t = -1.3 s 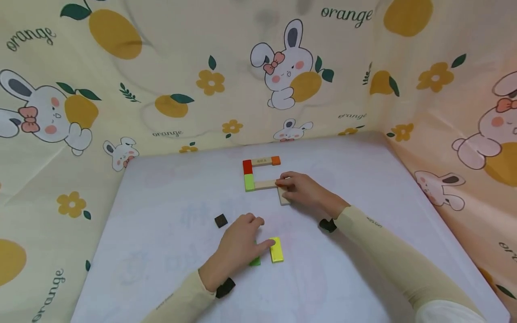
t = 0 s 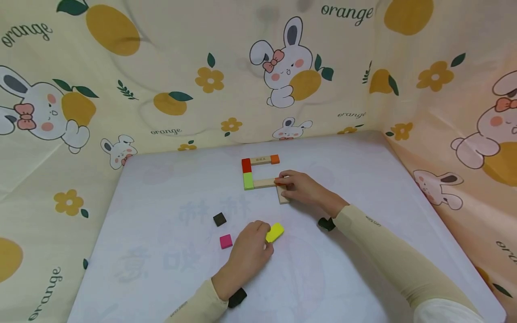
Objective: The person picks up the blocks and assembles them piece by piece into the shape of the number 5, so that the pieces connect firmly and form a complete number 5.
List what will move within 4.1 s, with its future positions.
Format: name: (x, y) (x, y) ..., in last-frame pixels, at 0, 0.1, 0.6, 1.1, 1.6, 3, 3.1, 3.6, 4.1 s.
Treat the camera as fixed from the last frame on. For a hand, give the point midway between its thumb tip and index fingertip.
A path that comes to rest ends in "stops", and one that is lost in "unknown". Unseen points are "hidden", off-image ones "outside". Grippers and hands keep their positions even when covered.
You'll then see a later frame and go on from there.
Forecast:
yellow rectangular block: (275, 232) (275, 228) (280, 213) stops
green rectangular block: (254, 255) (254, 255) (254, 255) (254, 255) (254, 255) (254, 252) (254, 252) (255, 240) (258, 221)
left hand: (277, 238) (277, 234) (280, 216) (279, 215) (271, 210) (259, 250) (259, 250) (261, 240) (265, 222)
right hand: (283, 187) (283, 187) (282, 187) (283, 187) (291, 178) (286, 203) stops

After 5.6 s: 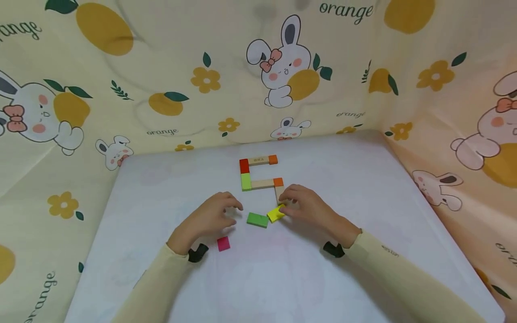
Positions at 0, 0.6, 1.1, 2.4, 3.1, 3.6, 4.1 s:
dark brown square block: hidden (217, 220) (217, 219) (236, 207) (241, 215) stops
left hand: (244, 216) (223, 222) (224, 221) (244, 209) (249, 215) stops
right hand: (285, 207) (274, 217) (273, 218) (273, 227) stops

